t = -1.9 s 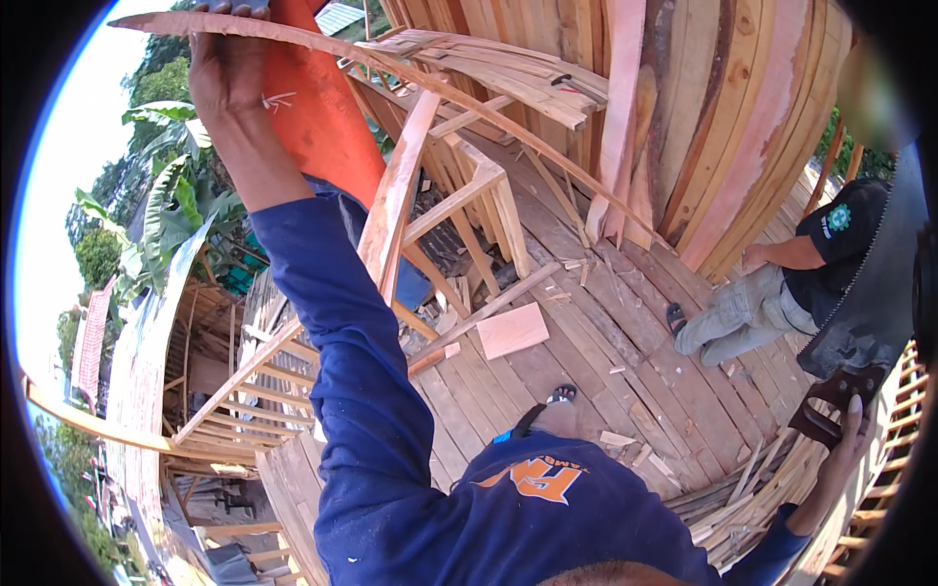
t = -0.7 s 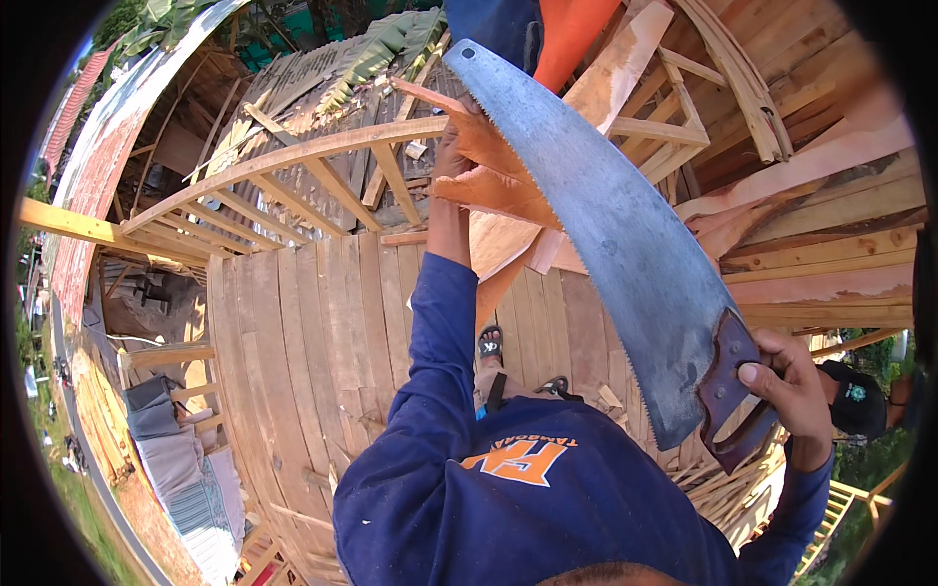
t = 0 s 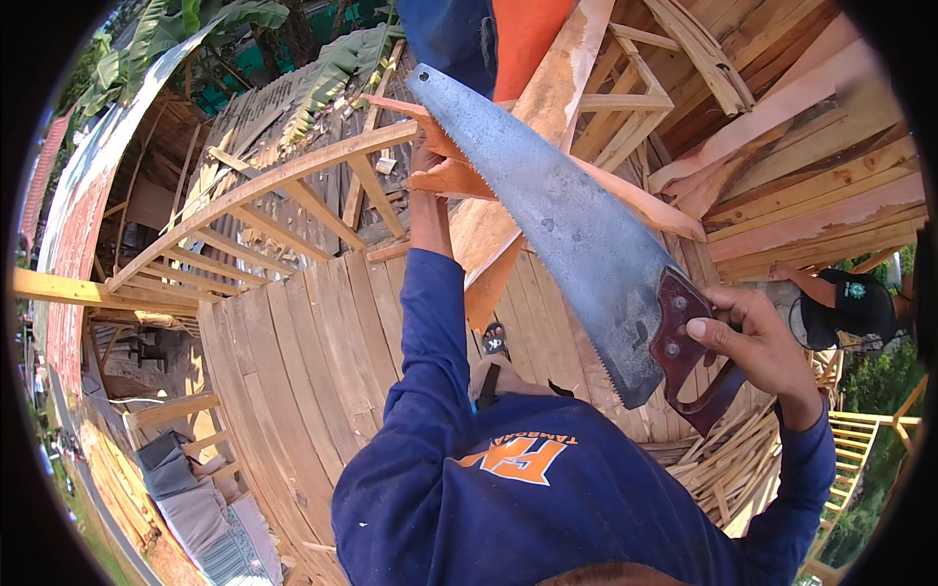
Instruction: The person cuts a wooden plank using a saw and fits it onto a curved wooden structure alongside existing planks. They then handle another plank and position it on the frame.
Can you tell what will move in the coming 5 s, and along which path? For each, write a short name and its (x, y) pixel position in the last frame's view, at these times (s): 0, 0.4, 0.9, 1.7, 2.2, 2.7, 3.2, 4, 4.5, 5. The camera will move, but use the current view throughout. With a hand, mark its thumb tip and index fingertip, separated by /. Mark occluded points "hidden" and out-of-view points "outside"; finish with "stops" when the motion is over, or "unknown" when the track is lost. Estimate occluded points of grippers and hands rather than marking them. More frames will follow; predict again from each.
hand saw with brown handle: (583, 242) (544, 308) (504, 253) (441, 92) (425, 92) (446, 91) (450, 72) (429, 21) (422, 22) (425, 28)
pink plank with split end: (594, 182) (590, 252) (569, 193) (483, 33) (519, 29) (557, 78) (547, 72) (527, 39) (479, 14) (467, 5)
left hand: (433, 116)/(445, 106) (436, 137)/(451, 127) (434, 89)/(455, 89) (432, 44)/(449, 47) (406, 9)/(400, 11) (410, 17)/(392, 20) (410, 16)/(392, 18) (418, 23)/(403, 29) (417, 12)/(400, 23) (412, 14)/(396, 29)
right hand: (697, 327)/(689, 325) (629, 394)/(626, 385) (560, 337)/(574, 319) (468, 156)/(490, 137) (432, 209)/(463, 145) (436, 174)/(463, 143) (447, 133)/(463, 115) (463, 20)/(459, 25) (470, 28)/(462, 40) (483, 33)/(476, 47)

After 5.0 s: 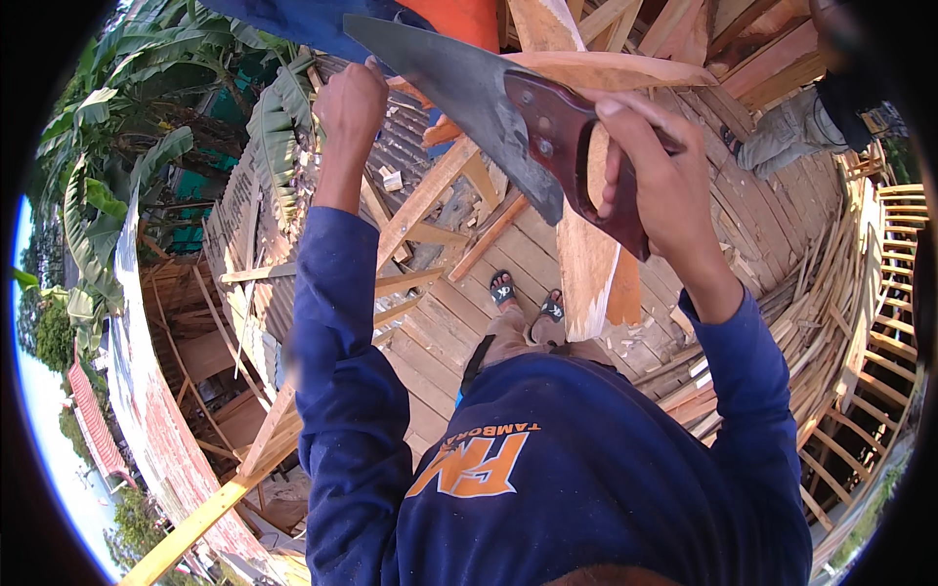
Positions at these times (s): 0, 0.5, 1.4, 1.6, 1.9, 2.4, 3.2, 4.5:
hand saw with brown handle: (491, 110) (502, 123) (497, 117) (442, 75) (510, 147) (475, 100) (463, 84) (540, 204)
pink plank with split end: (572, 69) (525, 64) (494, 47) (529, 36) (510, 61) (529, 54) (551, 50) (620, 82)
left hand: (376, 61)/(366, 88) (373, 63)/(365, 90) (371, 58)/(363, 83) (383, 53)/(372, 77) (382, 62)/(372, 86) (377, 50)/(367, 73) (333, 121)/(333, 136) (384, 75)/(377, 101)
right hand: (610, 106)/(580, 111) (632, 139)/(601, 138) (645, 131)/(611, 130) (532, 58)/(515, 67) (660, 187)/(625, 175) (595, 110)/(569, 121) (580, 86)/(552, 82) (594, 295)/(592, 250)

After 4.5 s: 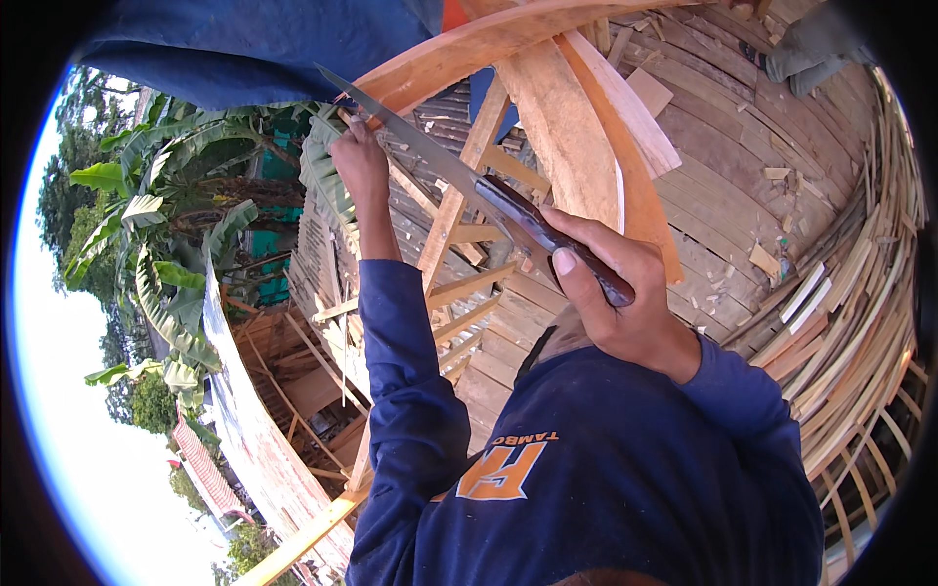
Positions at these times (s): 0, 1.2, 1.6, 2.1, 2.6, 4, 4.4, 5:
hand saw with brown handle: (469, 182) (475, 192) (457, 173) (423, 137) (405, 135) (398, 134) (385, 107) (426, 161)
pink plank with split end: (491, 37) (490, 42) (481, 46) (467, 46) (474, 42) stops
right hand: (555, 252)/(546, 206) (554, 261)/(544, 221) (539, 242)/(528, 206) (477, 192)/(473, 158) (465, 180)/(458, 149) (463, 189)/(457, 151) (452, 177)/(449, 141) (485, 223)/(485, 185)

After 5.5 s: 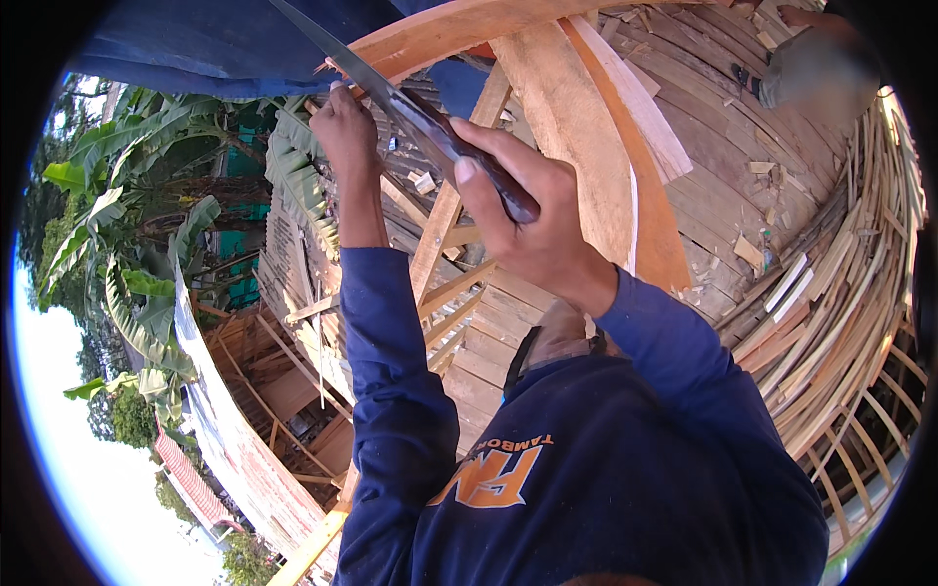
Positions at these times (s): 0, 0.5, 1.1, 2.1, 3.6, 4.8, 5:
hand saw with brown handle: (393, 103) (410, 136) (730, 141) (824, 237) hidden hidden hidden
pink plank with split end: (476, 19) (485, 31) (524, 56) outside hidden hidden hidden
left hand: (335, 84)/(361, 110) (308, 92)/(339, 107) (566, 178)/(553, 187) outside unknown
right hand: (470, 172)/(462, 136) (484, 211)/(482, 169) (800, 277)/(798, 230) (843, 281)/(839, 270) unknown

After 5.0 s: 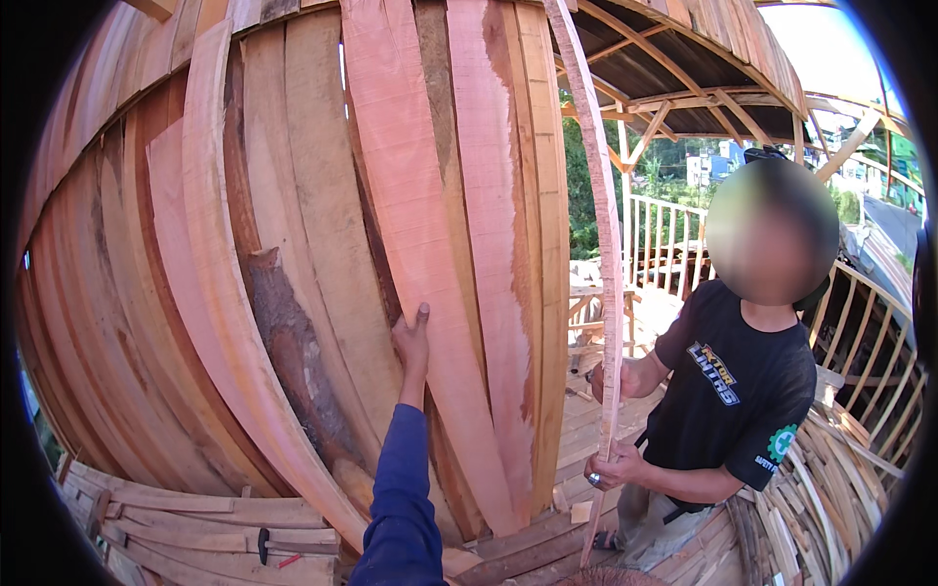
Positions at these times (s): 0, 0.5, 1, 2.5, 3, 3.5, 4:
pink plank with split end: (418, 256) (405, 253) (432, 279) (439, 326) (452, 258) stops
pale pink plank with tapered end: (608, 249) (608, 249) (608, 249) (608, 249) (608, 249) (677, 280) (551, 342)
left hand: (423, 306)/(417, 312) (407, 303)/(399, 306) (426, 315)/(420, 322) (438, 300)/(400, 314) (476, 338)/(446, 325) (603, 440)/(592, 429) (511, 455)/(502, 444)
right hand: (610, 438)/(593, 457) (596, 464)/(580, 481) (624, 475)/(610, 484) outside outside outside outside

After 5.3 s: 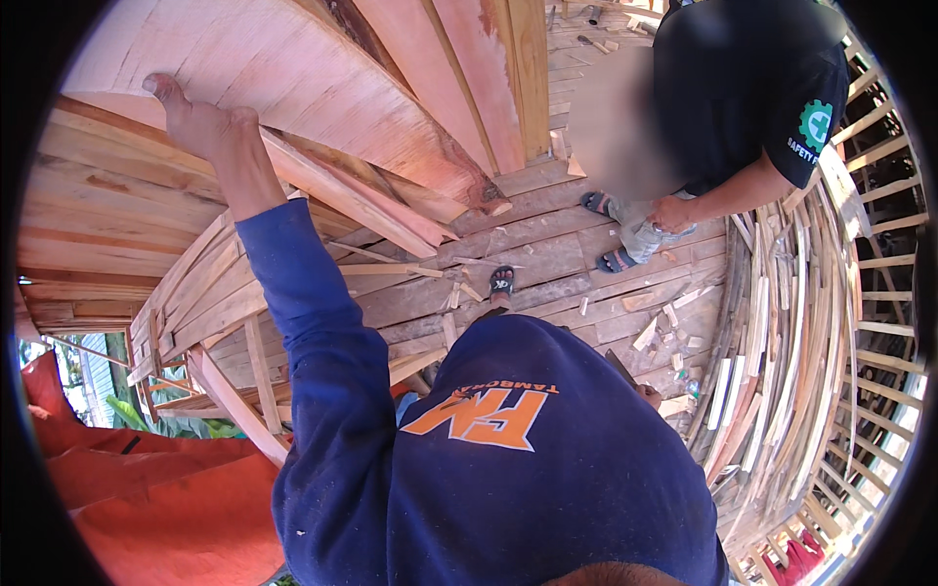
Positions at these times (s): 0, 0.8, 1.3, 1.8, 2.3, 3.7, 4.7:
hand saw with brown handle: (621, 371) hidden hidden hidden (602, 330) (514, 280) (547, 272)
pale pink plank with tapered end: (271, 73) (351, 46) outside (194, 20) (238, 155) (213, 268) (281, 282)
left hand: (152, 80)/(174, 61) outside outside (201, 22)/(216, 14) (146, 159)/(121, 175) (144, 380)/(139, 352) (171, 406)/(172, 381)
right hand: (640, 386)/(639, 388) (629, 379)/(627, 381) (614, 331)/(613, 337) (614, 343)/(614, 346) (612, 341)/(614, 331) (521, 291)/(530, 285) (575, 284)/(573, 287)

